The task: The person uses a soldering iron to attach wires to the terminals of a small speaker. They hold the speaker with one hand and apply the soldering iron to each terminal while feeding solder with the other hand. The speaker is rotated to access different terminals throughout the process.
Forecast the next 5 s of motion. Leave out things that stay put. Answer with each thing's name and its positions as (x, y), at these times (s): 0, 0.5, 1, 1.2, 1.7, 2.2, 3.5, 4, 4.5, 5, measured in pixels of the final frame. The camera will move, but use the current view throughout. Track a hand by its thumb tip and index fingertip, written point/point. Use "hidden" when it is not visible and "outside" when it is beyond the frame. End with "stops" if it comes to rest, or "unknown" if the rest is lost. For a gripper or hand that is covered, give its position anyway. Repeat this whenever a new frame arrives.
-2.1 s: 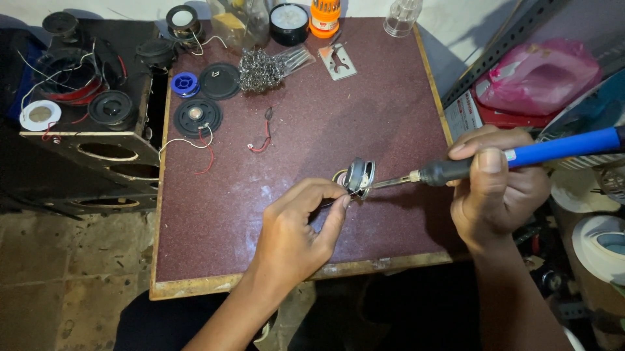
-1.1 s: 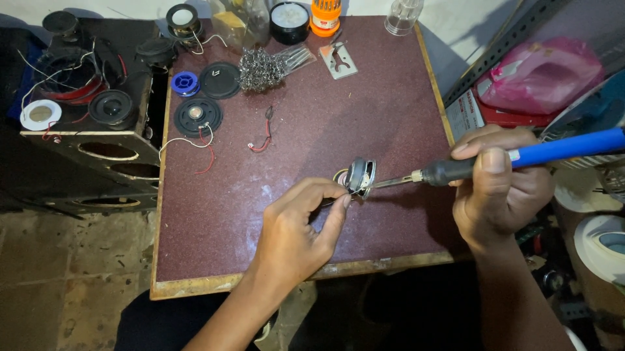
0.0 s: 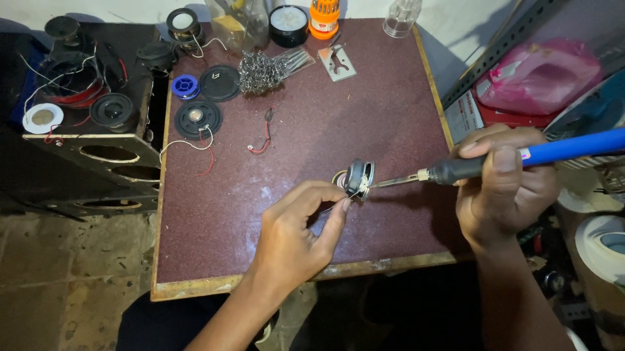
blue soldering iron: (508, 161) (508, 162) (513, 161) (514, 160) (509, 159) (504, 160) (493, 164) (507, 159) (504, 158) (509, 153)
right hand: (501, 148)/(476, 154) (502, 151)/(476, 156) (509, 147)/(480, 156) (508, 149)/(477, 156) (505, 150)/(475, 155) (502, 149)/(469, 156) (485, 153)/(460, 163) (504, 150)/(474, 156) (501, 150)/(472, 155) (506, 141)/(479, 150)

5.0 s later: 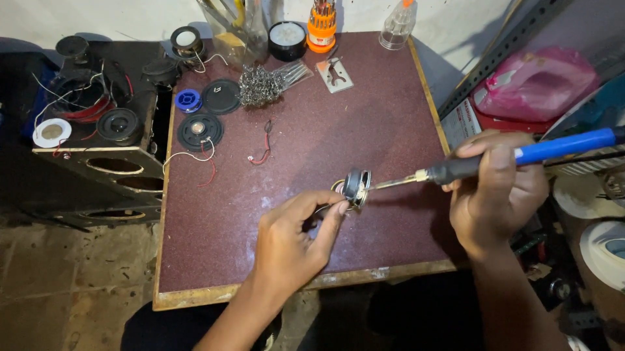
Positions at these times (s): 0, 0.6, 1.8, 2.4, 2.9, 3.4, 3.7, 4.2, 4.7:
blue soldering iron: (500, 161) (513, 129) (513, 139) (503, 140) (502, 140) (450, 151) (430, 176) (427, 177) (500, 139)
thin silvery wire: (338, 203) (346, 190) (356, 173) (354, 170) (341, 168) (324, 175) (355, 183) (372, 191) (350, 197)
left hand: (342, 206)/(344, 203) (352, 197)/(349, 188) (360, 175)/(371, 169) (351, 172)/(380, 152) (353, 171)/(353, 138) (346, 184)/(328, 151) (355, 184)/(334, 159) (368, 201)/(363, 196) (345, 202)/(346, 199)
right hand: (496, 149)/(471, 158) (536, 117)/(490, 127) (534, 122)/(488, 139) (518, 124)/(475, 142) (517, 125)/(476, 141) (442, 161)/(445, 143) (386, 195)/(411, 170) (385, 184)/(404, 172) (493, 149)/(483, 119)

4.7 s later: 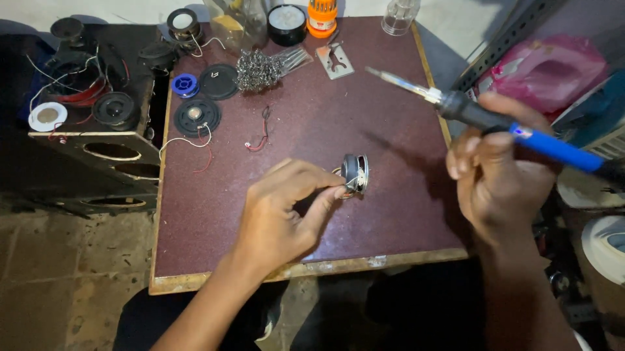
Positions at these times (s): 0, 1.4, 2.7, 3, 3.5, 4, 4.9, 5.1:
blue soldering iron: (503, 125) (502, 130) (500, 148) (498, 154) (494, 155) (493, 155) (493, 158) (499, 157)
right hand: (496, 135)/(487, 104) (514, 119)/(474, 130) (494, 140)/(471, 145) (484, 146)/(465, 150) (482, 147)/(462, 153) (480, 147)/(462, 153) (480, 151)/(463, 153) (486, 149)/(470, 151)

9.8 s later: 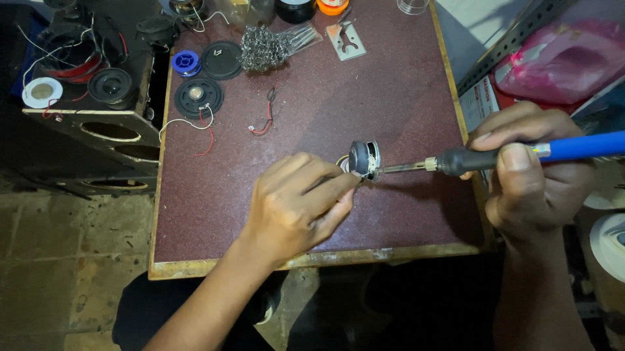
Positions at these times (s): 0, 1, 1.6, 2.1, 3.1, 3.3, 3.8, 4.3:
blue soldering iron: (521, 153) (528, 151) (523, 152) (522, 151) (521, 152) (517, 153) (537, 146) (537, 147)
right hand: (508, 147)/(491, 146) (520, 145)/(495, 142) (509, 142)/(490, 145) (509, 141)/(488, 146) (504, 140)/(487, 142) (502, 140)/(482, 144) (526, 135)/(500, 138) (524, 135)/(501, 139)

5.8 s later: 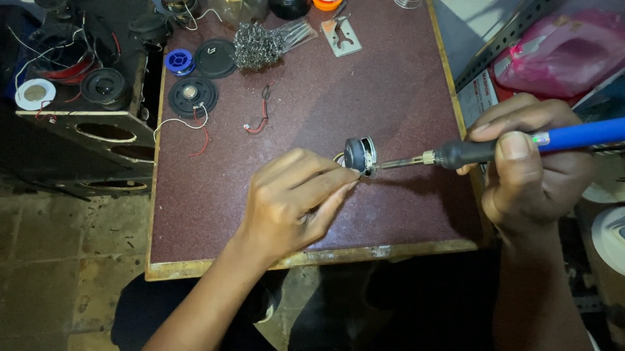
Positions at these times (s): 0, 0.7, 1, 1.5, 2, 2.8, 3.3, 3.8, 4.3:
blue soldering iron: (520, 144) (544, 134) (544, 133) (540, 137) (541, 138) (537, 138) (535, 139) (529, 140) (529, 137)
thin silvery wire: (361, 173) (347, 151) (357, 155) stops
left hand: (350, 182)/(355, 178) (344, 150)/(343, 154) (349, 159)/(354, 160) (351, 162)/(355, 157) (352, 162)/(356, 160) (352, 161)/(358, 157) stops
right hand: (508, 134)/(491, 137) (531, 123)/(504, 129) (534, 125)/(504, 126) (527, 124)/(500, 128) (528, 127)/(503, 130) (524, 130)/(503, 129) (520, 127)/(500, 131) (513, 129)/(493, 131) (518, 126)/(500, 129)

